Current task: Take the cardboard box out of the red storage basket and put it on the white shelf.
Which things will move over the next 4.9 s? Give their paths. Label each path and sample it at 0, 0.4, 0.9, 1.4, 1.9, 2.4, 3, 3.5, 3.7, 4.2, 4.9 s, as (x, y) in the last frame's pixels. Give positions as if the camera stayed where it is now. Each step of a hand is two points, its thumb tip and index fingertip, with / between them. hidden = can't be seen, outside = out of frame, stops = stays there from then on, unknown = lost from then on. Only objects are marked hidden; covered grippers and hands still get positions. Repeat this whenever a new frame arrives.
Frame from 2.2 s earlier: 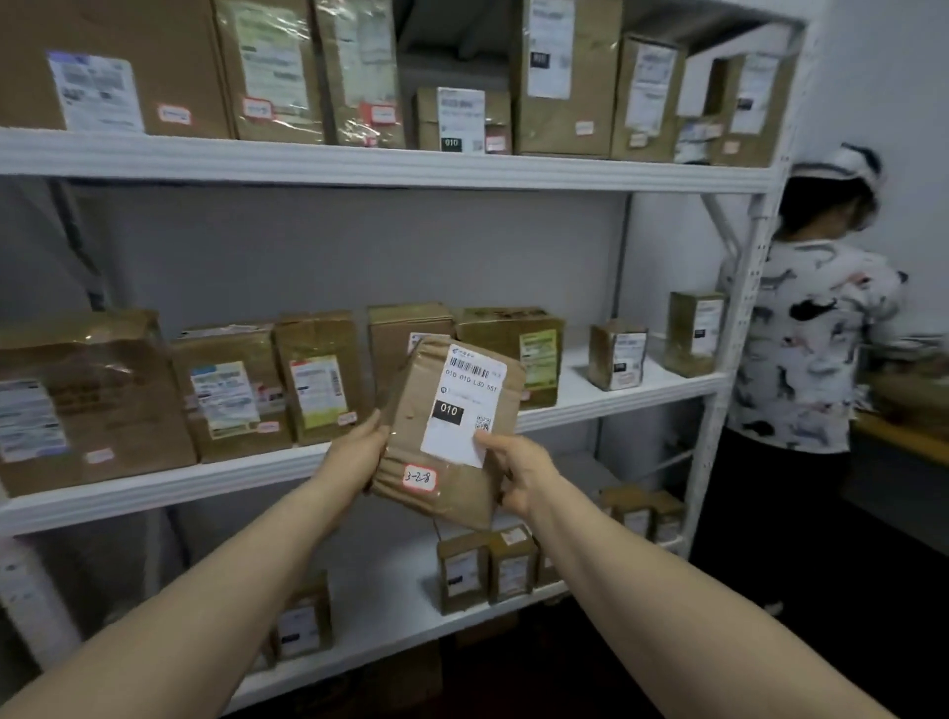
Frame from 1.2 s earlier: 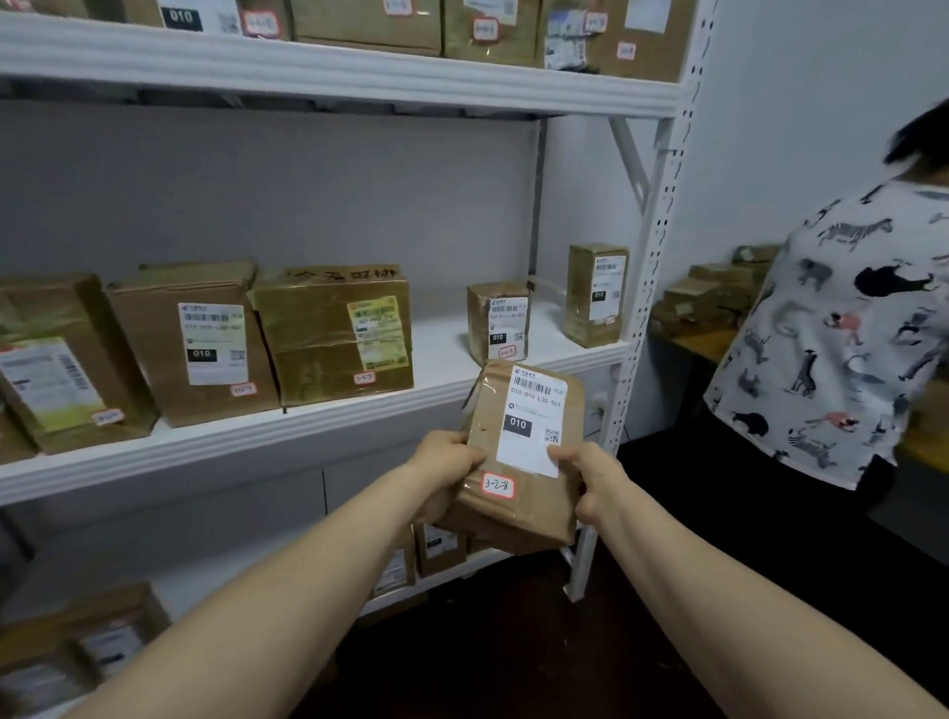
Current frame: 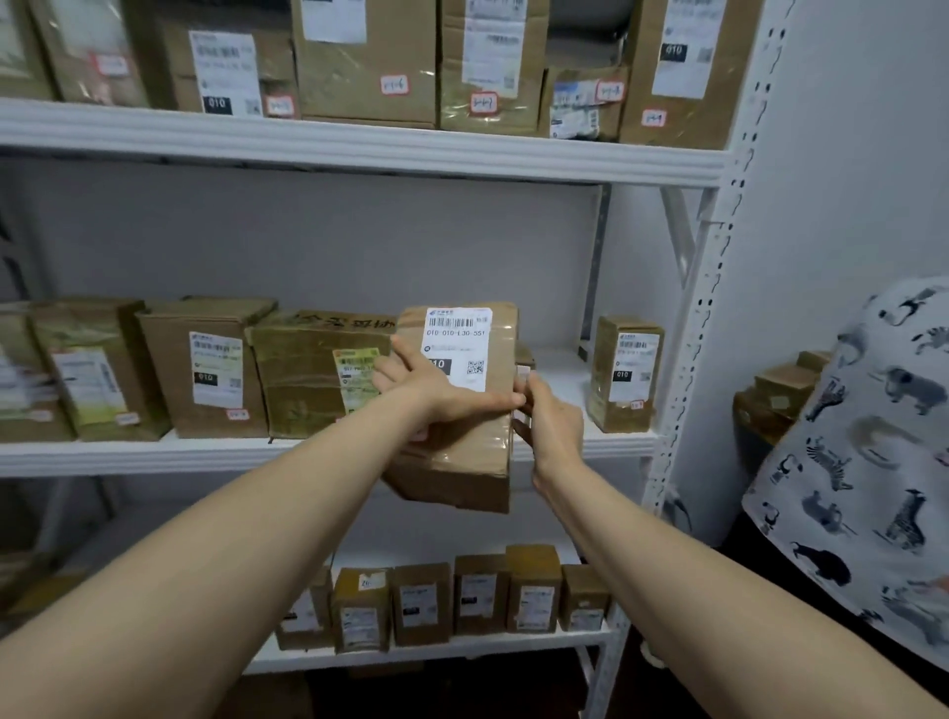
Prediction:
brown cardboard box with crumpled top: (455, 403) (451, 359) (474, 331) (541, 330) (549, 317) (540, 340) (512, 353) (516, 351) (525, 351) (534, 353) (534, 355)
small cardboard box with white label: (523, 366) (523, 366) (517, 395) (499, 394) (519, 392) (570, 389) (574, 385) stops
left hand: (523, 399)/(389, 338) (507, 364)/(392, 303) (504, 332)/(398, 286) (514, 326)/(404, 289) (524, 332)/(418, 284) (544, 359)/(453, 316) (505, 378)/(435, 340) (474, 363)/(463, 352) (482, 350)/(485, 350) (488, 320)/(489, 348) (480, 327)/(476, 344)
right hand: (524, 379)/(507, 389) (500, 348)/(487, 373) (514, 371)/(509, 350) (506, 399)/(498, 362) (531, 382)/(522, 346) (571, 375)/(561, 355) (500, 334)/(499, 309) (515, 342)/(512, 313) (524, 344)/(520, 314) (542, 320)/(545, 306) (550, 370)/(549, 330)

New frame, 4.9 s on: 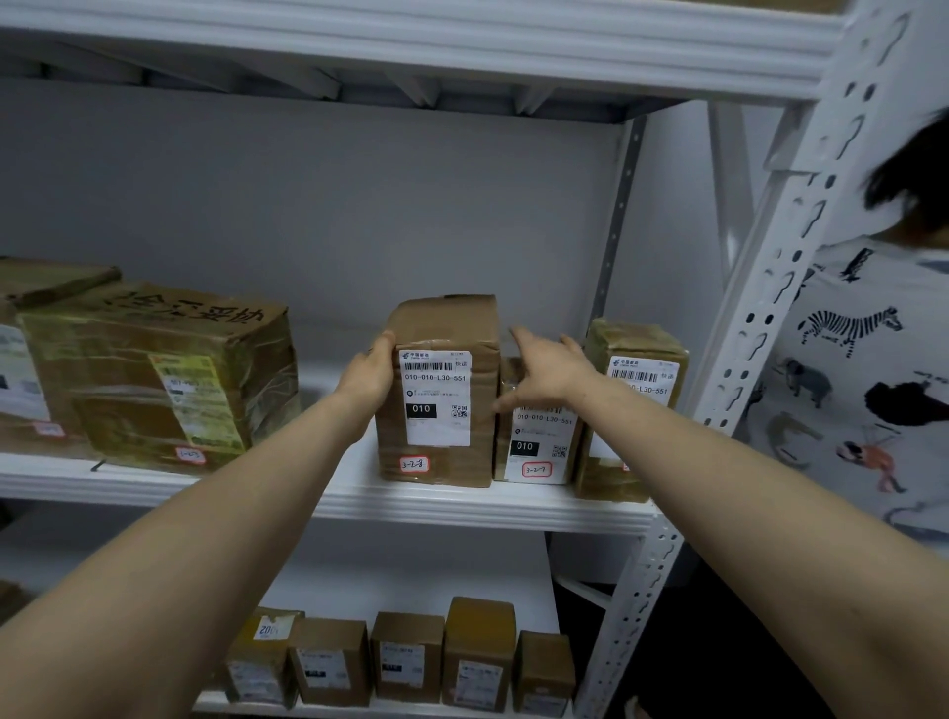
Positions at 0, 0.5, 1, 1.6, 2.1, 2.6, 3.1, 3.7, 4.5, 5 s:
brown cardboard box with crumpled top: (439, 393) (439, 395) (439, 394) (490, 377) stops
small cardboard box with white label: (538, 430) (539, 427) (540, 426) (561, 418) stops
left hand: (388, 331)/(393, 352) (394, 324)/(385, 349) (397, 328)/(360, 355) (221, 454)/(206, 448) outside unknown
right hand: (492, 405)/(506, 339) (514, 390)/(520, 358) (545, 385)/(534, 385) (279, 437)/(267, 405) outside outside outside outside outside outside

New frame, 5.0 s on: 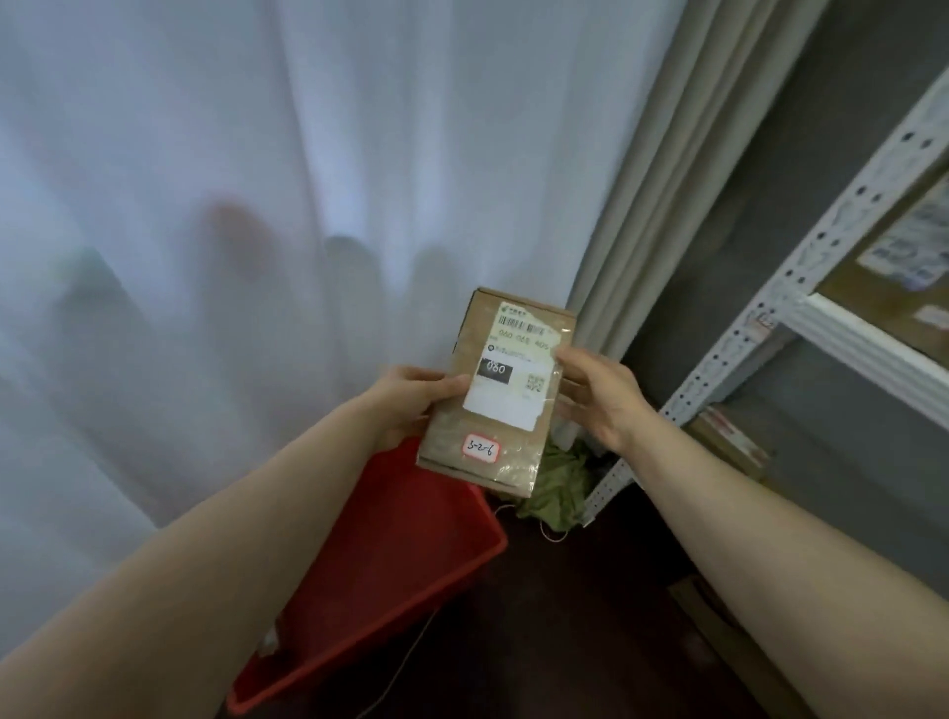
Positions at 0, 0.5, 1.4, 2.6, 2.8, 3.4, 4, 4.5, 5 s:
flat cardboard box wrapped in glossy tape: (497, 391) (683, 389) outside hidden hidden hidden hidden hidden hidden
left hand: (471, 385)/(467, 392) (671, 384)/(640, 384) outside/(924, 520) unknown
right hand: (549, 352)/(551, 354) (748, 416)/(737, 401) outside unknown

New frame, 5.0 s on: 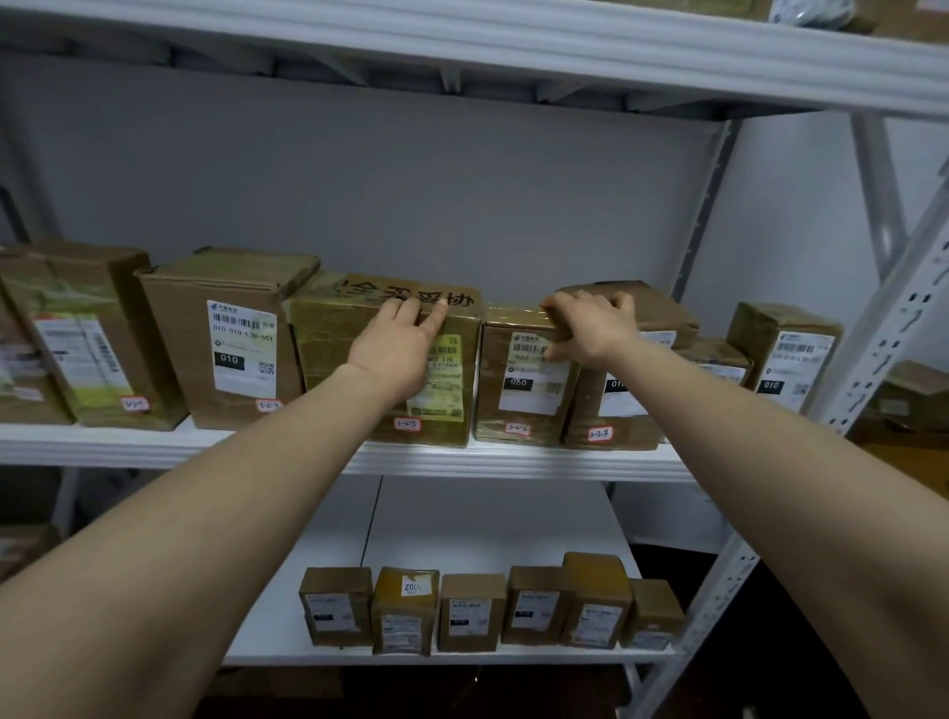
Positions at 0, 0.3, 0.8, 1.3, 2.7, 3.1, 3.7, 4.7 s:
flat cardboard box wrapped in glossy tape: (525, 377) (522, 375) (523, 371) (526, 372) (533, 371) (538, 362) hidden hidden
left hand: (423, 354)/(440, 287) (429, 355)/(440, 286) (406, 334)/(438, 287) (491, 328)/(488, 271) (490, 329)/(497, 270) (265, 417)/(253, 350) outside unknown
right hand: (542, 347)/(541, 301) (541, 345)/(539, 300) (544, 339)/(540, 300) (548, 330)/(535, 298) (516, 346)/(529, 266) (307, 427)/(304, 336) outside unknown

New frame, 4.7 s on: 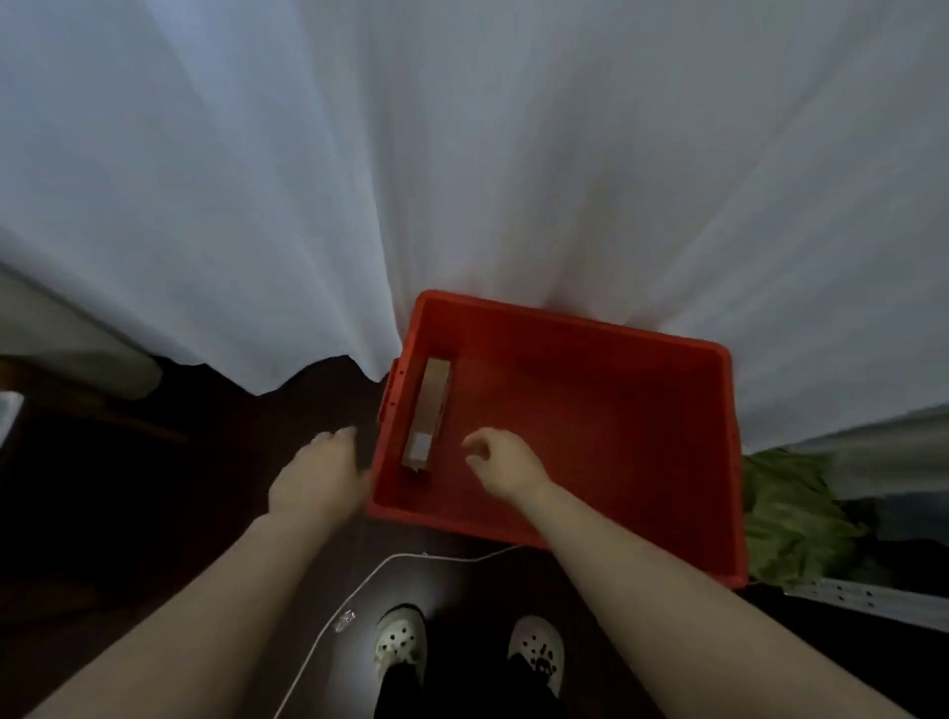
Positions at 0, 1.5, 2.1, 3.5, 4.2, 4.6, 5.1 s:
slim plain cardboard box with white labels: (427, 414) (448, 418) (636, 377) hidden hidden hidden hidden
left hand: (374, 465)/(352, 423) (328, 429)/(323, 397) (569, 291)/(522, 291) unknown
right hand: (470, 457)/(463, 445) (457, 446)/(473, 391) (714, 444)/(698, 357) unknown

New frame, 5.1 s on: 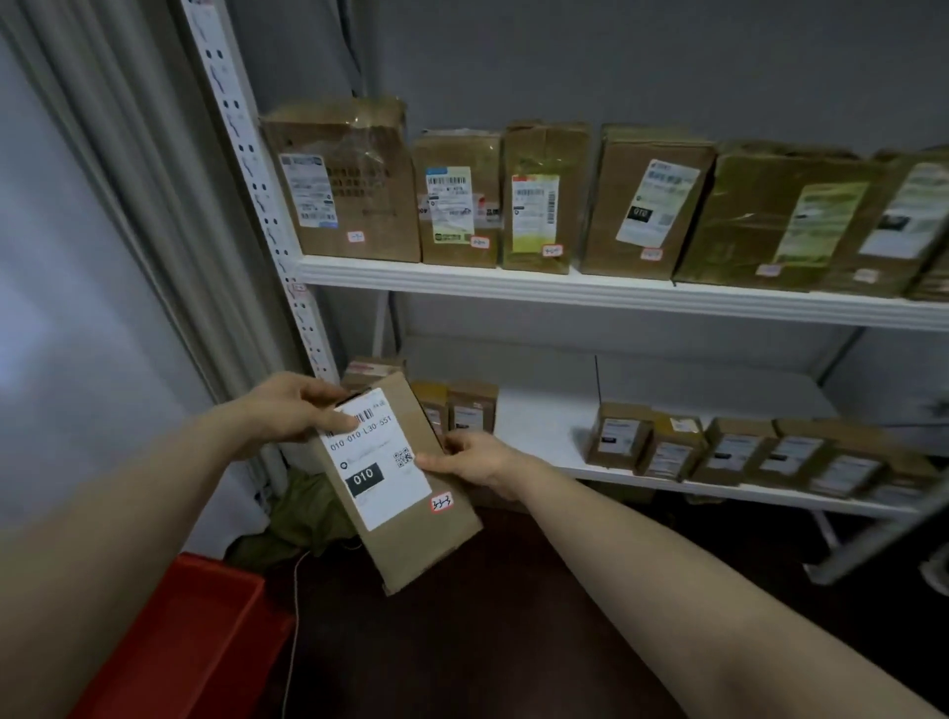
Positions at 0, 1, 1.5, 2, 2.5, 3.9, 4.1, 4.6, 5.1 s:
slim plain cardboard box with white labels: (394, 479) (509, 514) (501, 507) (519, 472) (538, 422) (526, 423) stops
left hand: (355, 426)/(351, 399) (490, 444)/(492, 441) (481, 483)/(491, 446) (500, 459)/(494, 429) (476, 429)/(472, 412) (433, 416)/(441, 403) (429, 416)/(440, 399) (437, 410)/(441, 387) (458, 402)/(461, 376)
right hand: (410, 463)/(423, 454) (535, 459)/(540, 447) (523, 495)/(526, 451) (534, 474)/(536, 447) (549, 423)/(556, 403) (537, 416)/(539, 383) stops

